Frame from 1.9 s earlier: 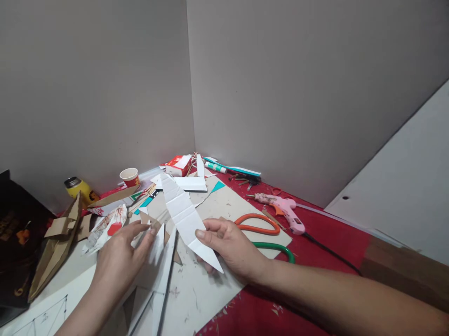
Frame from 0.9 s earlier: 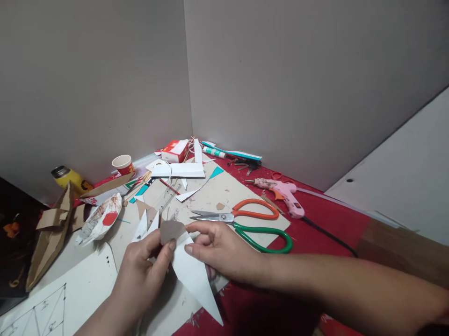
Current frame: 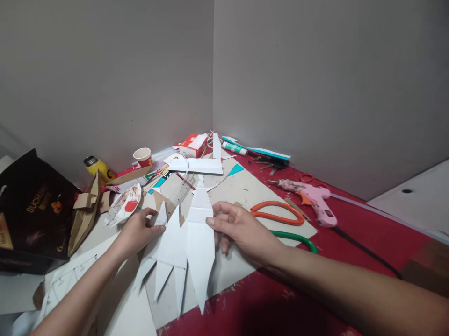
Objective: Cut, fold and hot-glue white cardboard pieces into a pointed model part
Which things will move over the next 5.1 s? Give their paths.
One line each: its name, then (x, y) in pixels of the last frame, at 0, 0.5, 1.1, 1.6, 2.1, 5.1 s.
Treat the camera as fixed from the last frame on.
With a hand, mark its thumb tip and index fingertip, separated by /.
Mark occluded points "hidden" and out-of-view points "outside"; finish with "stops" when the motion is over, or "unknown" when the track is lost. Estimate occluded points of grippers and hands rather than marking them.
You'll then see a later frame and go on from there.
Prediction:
leaf-shaped white cardboard strip with teal back: (201, 238) (202, 252) (200, 258) hidden hidden (203, 252)
three-panel white cardboard cutout with pointed flaps: (169, 247) (173, 253) (131, 261) (188, 273) (197, 291) hidden
left hand: (166, 225)/(158, 217) (165, 241)/(155, 241) (120, 238)/(112, 219) (173, 255)/(158, 225) (179, 258)/(176, 235) unknown
right hand: (204, 220)/(210, 220) (201, 227)/(201, 222) (202, 235)/(194, 221) (201, 252)/(189, 242) (202, 270)/(187, 239) (201, 244)/(192, 221)

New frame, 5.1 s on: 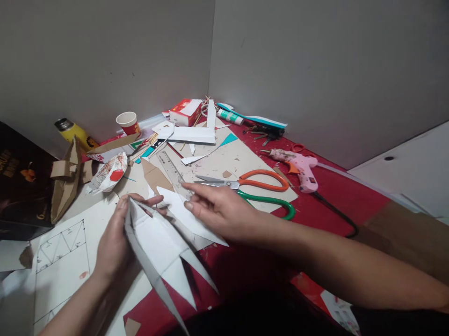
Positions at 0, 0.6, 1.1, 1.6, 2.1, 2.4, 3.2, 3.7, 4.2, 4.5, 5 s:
leaf-shaped white cardboard strip with teal back: (188, 215) (179, 207) (176, 210) (138, 216) (137, 216) (137, 214) (141, 233) (146, 232) (148, 228) (145, 228) (147, 240)
three-panel white cardboard cutout with pointed flaps: hidden (138, 232) (142, 236) (129, 228) (123, 225) (122, 223) (135, 238) (139, 240) (140, 238) (140, 237) (143, 243)
right hand: (186, 207)/(177, 187) (182, 222)/(178, 196) (186, 211)/(175, 211) (145, 240)/(137, 225) (139, 243)/(137, 233) (135, 243)/(132, 235) (155, 266)/(157, 237) (154, 266)/(152, 230) (158, 257)/(151, 230) (151, 261)/(151, 229) (172, 223)/(164, 214)

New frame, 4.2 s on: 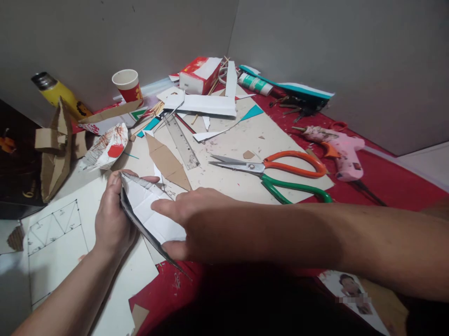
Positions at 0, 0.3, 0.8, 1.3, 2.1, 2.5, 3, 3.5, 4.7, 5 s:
leaf-shaped white cardboard strip with teal back: (155, 214) (150, 213) (154, 227) (150, 229) (149, 227) (151, 229) (146, 228) (146, 224) (152, 233) (155, 233)
three-panel white cardboard cutout with pointed flaps: (145, 225) (145, 224) (149, 231) (145, 235) (143, 233) (144, 235) (140, 235) (139, 233) (148, 238) (154, 235)
right hand: (168, 249)/(158, 216) (159, 250)/(157, 214) (186, 211)/(174, 199) (172, 248)/(177, 258) (162, 244)/(166, 242) (160, 241)/(166, 243) (162, 242)/(169, 251) (163, 230)/(144, 217) (163, 221)/(172, 228) (162, 220)/(166, 224)

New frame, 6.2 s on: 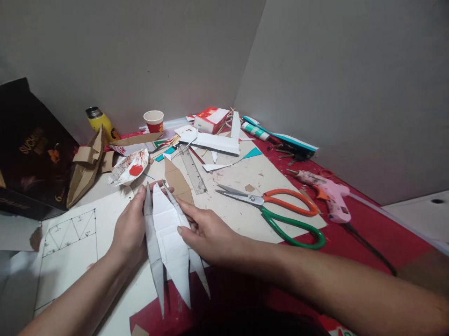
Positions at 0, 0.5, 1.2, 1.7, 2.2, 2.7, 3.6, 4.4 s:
leaf-shaped white cardboard strip with teal back: (170, 240) (169, 250) (176, 260) (181, 264) stops
three-panel white cardboard cutout with pointed flaps: (168, 240) (166, 250) (173, 261) (178, 265) stops
left hand: (146, 185)/(160, 184) (154, 191)/(161, 187) (164, 200)/(167, 194) (170, 203)/(175, 197) (174, 205)/(175, 199) (172, 206)/(172, 194) (156, 202)/(173, 195) (169, 201)/(176, 199)
right hand: (181, 229)/(167, 193) (179, 237)/(165, 202) (176, 231)/(165, 204) (174, 223)/(167, 209) (171, 229)/(165, 209) (176, 222)/(162, 211) (175, 219)/(163, 209) (172, 217)/(164, 217)

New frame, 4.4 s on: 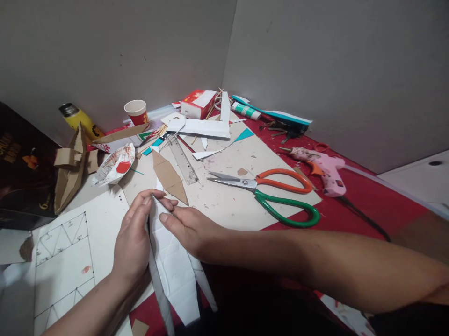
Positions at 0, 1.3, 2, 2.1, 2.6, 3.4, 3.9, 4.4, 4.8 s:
leaf-shaped white cardboard strip with teal back: (174, 259) (135, 216) (137, 222) (138, 224) (135, 223) (132, 214) (135, 220) (139, 229) (140, 233)
three-panel white cardboard cutout with pointed flaps: (171, 261) (134, 224) (137, 231) (138, 233) (138, 230) (136, 224) (137, 226) (135, 235) (138, 240)
right hand: (159, 214)/(154, 214) (165, 241)/(159, 227) (170, 251)/(167, 243) (170, 249)/(170, 246) (163, 246)/(160, 245) (156, 230)/(155, 233) (173, 252)/(162, 245) (173, 245)/(160, 244) (158, 235)/(167, 229)

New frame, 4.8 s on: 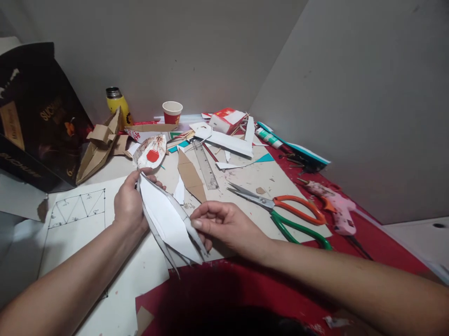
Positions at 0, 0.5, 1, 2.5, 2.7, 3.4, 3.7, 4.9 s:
left hand: (145, 173)/(149, 171) (146, 177)/(150, 174) (144, 179)/(148, 176) (148, 179)/(153, 177) (149, 179)/(154, 177) (150, 175)/(152, 171) (152, 176)/(155, 172) (153, 172)/(163, 172)
right hand: (191, 222)/(192, 221) (186, 232)/(189, 231) (177, 268)/(188, 237) (190, 261)/(176, 255) (188, 262)/(177, 254) (198, 255)/(183, 249) (199, 254)/(189, 252) (197, 258)/(183, 250)

